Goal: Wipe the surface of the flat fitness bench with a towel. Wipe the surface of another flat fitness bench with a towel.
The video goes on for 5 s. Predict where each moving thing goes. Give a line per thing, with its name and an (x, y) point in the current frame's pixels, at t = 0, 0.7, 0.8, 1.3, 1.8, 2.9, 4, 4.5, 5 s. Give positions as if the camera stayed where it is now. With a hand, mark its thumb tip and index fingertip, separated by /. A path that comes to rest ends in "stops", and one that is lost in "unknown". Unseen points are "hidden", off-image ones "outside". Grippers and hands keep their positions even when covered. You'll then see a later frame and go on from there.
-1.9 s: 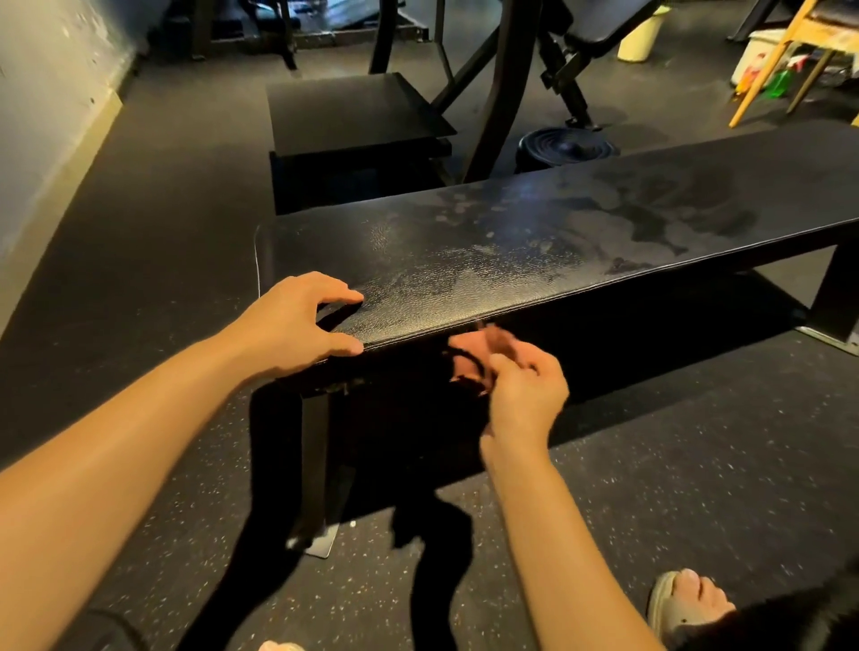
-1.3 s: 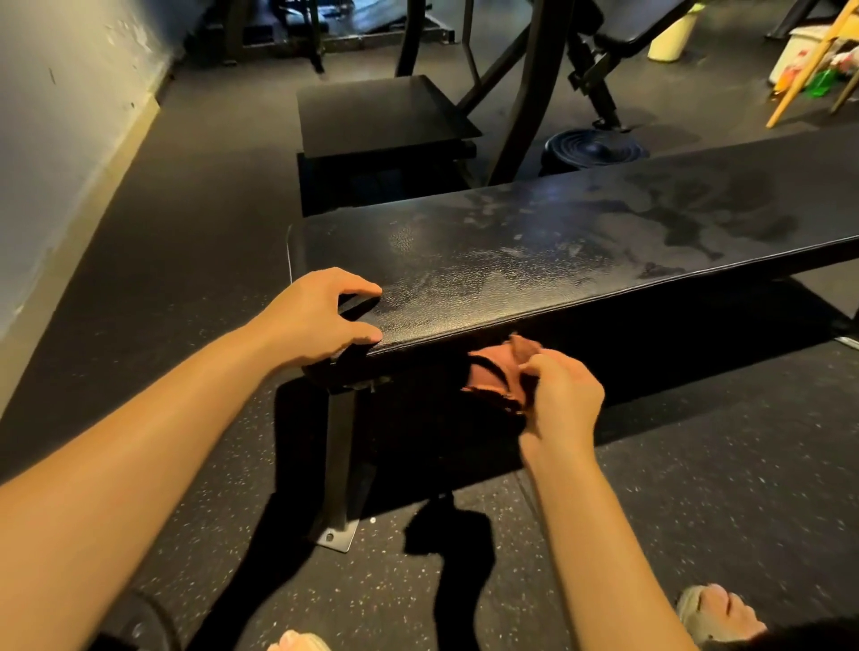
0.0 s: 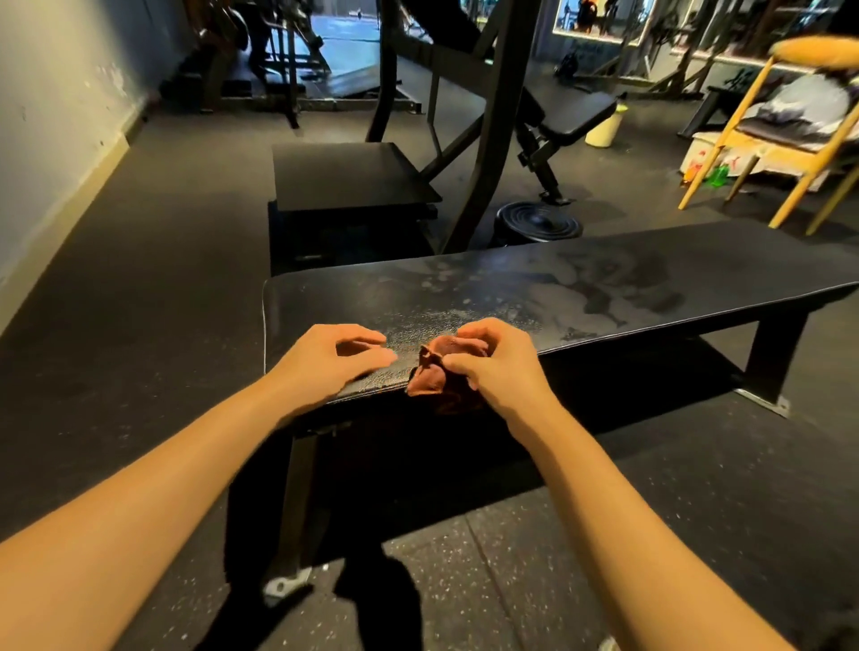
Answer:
reddish-brown towel: (444, 369) (423, 308) (398, 311) (394, 282) (285, 315) hidden hidden hidden hidden
left hand: (397, 355)/(394, 340) (404, 323)/(405, 315) (395, 322)/(400, 296) (385, 282)/(388, 274) (279, 309)/(275, 310) unknown
right hand: (446, 361)/(453, 339) (444, 310)/(443, 297) (410, 315)/(413, 306) (436, 337)/(436, 314) (437, 325)/(433, 307) unknown

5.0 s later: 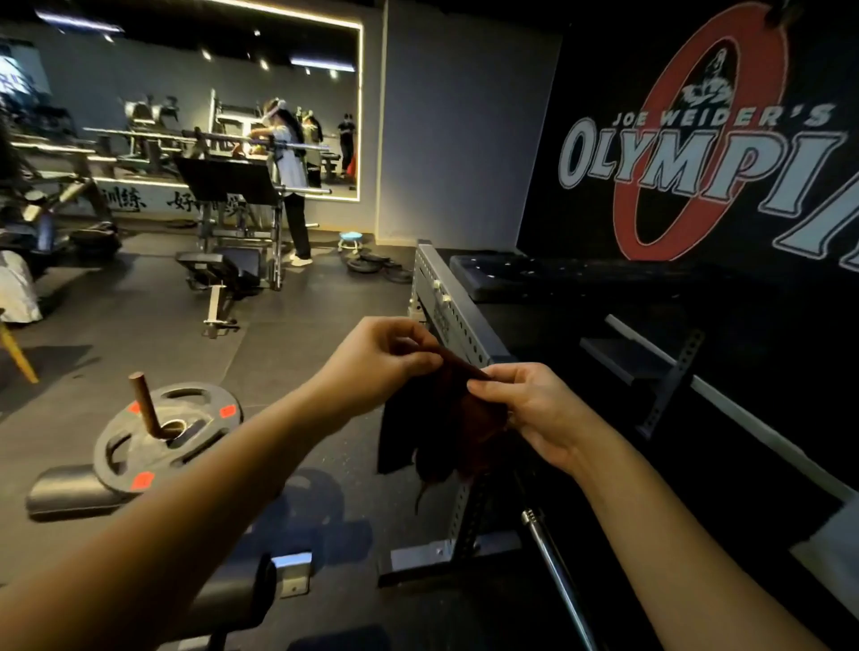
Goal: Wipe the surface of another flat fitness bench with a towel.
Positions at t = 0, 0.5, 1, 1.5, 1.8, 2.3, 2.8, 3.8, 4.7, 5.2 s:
reddish-brown towel: (443, 419) (503, 339) (568, 312) (645, 298) (667, 296) (616, 275) (581, 265) (485, 267) (483, 263) (478, 259)
left hand: (435, 357)/(440, 354) (461, 302)/(453, 306) (549, 310)/(532, 307) (629, 290)/(626, 286) (652, 282)/(646, 281) (621, 277)/(619, 269) (582, 260)/(573, 259) (489, 276)/(476, 281) stops
right hand: (469, 384)/(458, 384) (515, 306)/(509, 308) (586, 293)/(576, 293) (658, 281)/(654, 276) (675, 283)/(670, 285) (609, 272)/(614, 278) (579, 258)/(572, 257) (480, 257)/(478, 259) (479, 255)/(478, 256) (475, 255)/(472, 255)

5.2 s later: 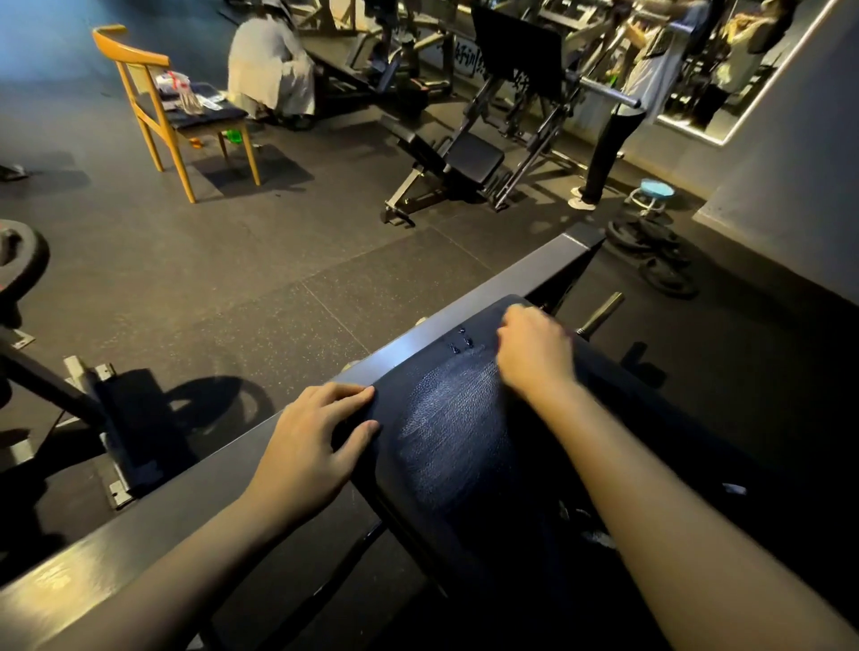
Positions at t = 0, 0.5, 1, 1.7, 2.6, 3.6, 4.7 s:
reddish-brown towel: (516, 346) (524, 326) (531, 308) (445, 401) hidden hidden hidden
left hand: (378, 423)/(376, 395) (412, 383)/(399, 366) (409, 364)/(412, 357) (395, 362)/(407, 361) (340, 408)/(347, 401) (384, 364)/(392, 361) (407, 368)/(410, 365)
right hand: (504, 329)/(508, 324) (521, 321)/(526, 315) (529, 310)/(533, 310) (445, 400)/(447, 401) (361, 394)/(364, 392) (418, 388)/(423, 388) (487, 361)/(489, 362)

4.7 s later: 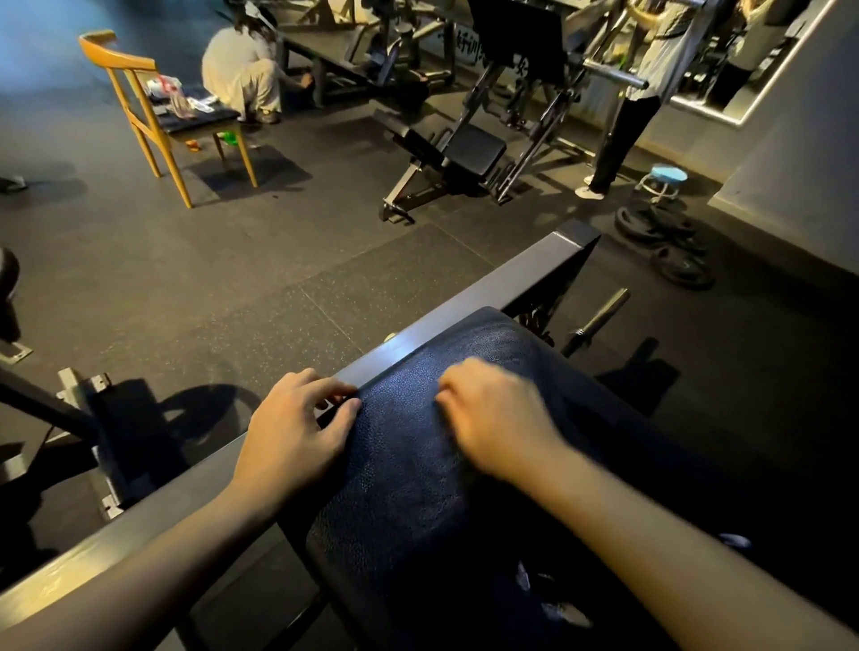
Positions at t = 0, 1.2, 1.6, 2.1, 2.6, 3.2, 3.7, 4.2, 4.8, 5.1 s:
reddish-brown towel: hidden hidden hidden hidden hidden hidden hidden hidden (540, 554) (533, 477)
left hand: (356, 399)/(360, 397) (358, 398)/(359, 393) (360, 396)/(362, 393) (359, 397)/(360, 393) (360, 400)/(361, 398) (368, 411)/(369, 396) (413, 437)/(403, 419) (413, 441)/(404, 415) (414, 440)/(404, 417) (413, 442)/(402, 424)
right hand: (443, 392)/(448, 392) (469, 309)/(472, 309) (494, 309)/(501, 311) (513, 306)/(520, 309) (530, 334)/(537, 336) (556, 376)/(564, 376) (531, 412)/(540, 413) (498, 407)/(506, 406) (532, 543)/(543, 545) (526, 469)/(534, 474)

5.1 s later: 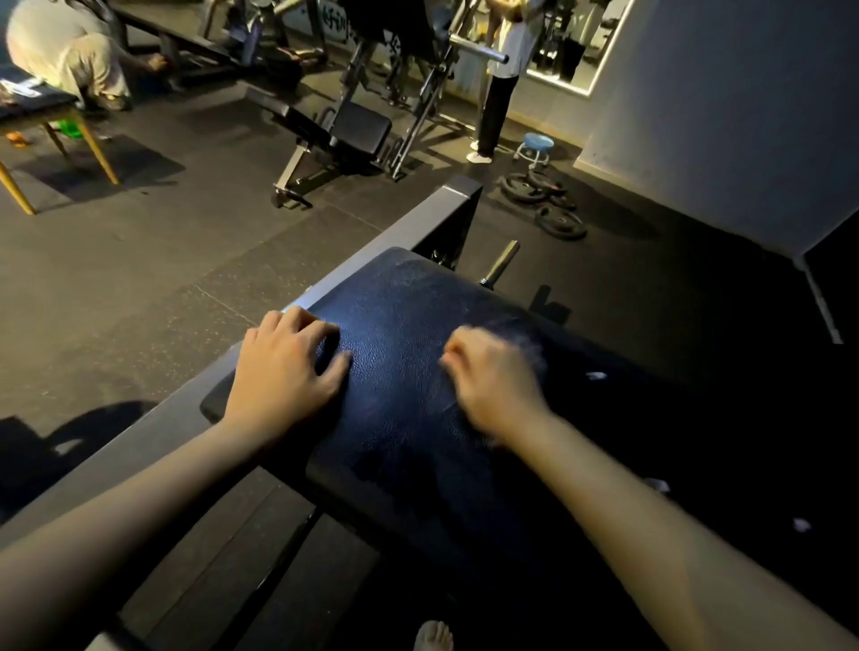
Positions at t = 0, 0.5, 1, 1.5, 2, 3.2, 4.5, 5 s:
reddish-brown towel: (450, 357) (452, 388) (461, 473) hidden hidden hidden hidden hidden
left hand: (348, 352)/(336, 345) (364, 366)/(351, 359) (375, 369)/(351, 353) (373, 367)/(352, 353) (368, 367)/(350, 349) (365, 368)/(348, 353) (352, 362)/(340, 362) (356, 359)/(339, 362)
right hand: (443, 352)/(451, 355) (450, 382)/(456, 385) (459, 456)/(469, 456) (442, 474)/(449, 475) (407, 443)/(417, 450) (471, 317)/(482, 312) (512, 308)/(520, 304) (511, 333)/(520, 328)

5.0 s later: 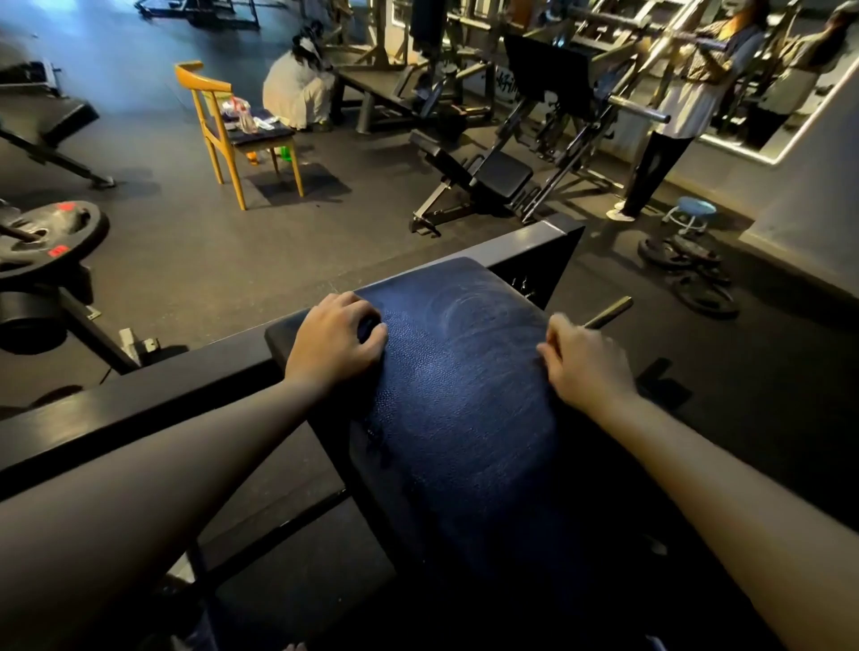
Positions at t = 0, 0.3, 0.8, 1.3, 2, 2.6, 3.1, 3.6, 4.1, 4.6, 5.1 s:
reddish-brown towel: hidden (400, 440) (386, 452) (373, 454) (452, 391) (505, 350) (338, 429) (374, 362) (407, 287) (379, 332) (494, 334)
left hand: (382, 323)/(374, 328) (363, 316)/(375, 322) (347, 303)/(366, 312) (351, 304)/(366, 310) (387, 329)/(386, 321) (387, 326)/(387, 322) (375, 315)/(386, 321) (363, 307)/(374, 308) (361, 308)/(366, 310) (353, 302)/(354, 304) (376, 336)/(379, 340)
right hand: (537, 343)/(548, 341) (383, 450)/(398, 440) (368, 464)/(381, 449) (361, 460)/(373, 450) (532, 334)/(535, 332) (496, 359)/(525, 343) (382, 456)/(352, 438) (404, 391)/(381, 374) (426, 297)/(415, 290) (409, 344)/(391, 333) (518, 344)/(508, 333)

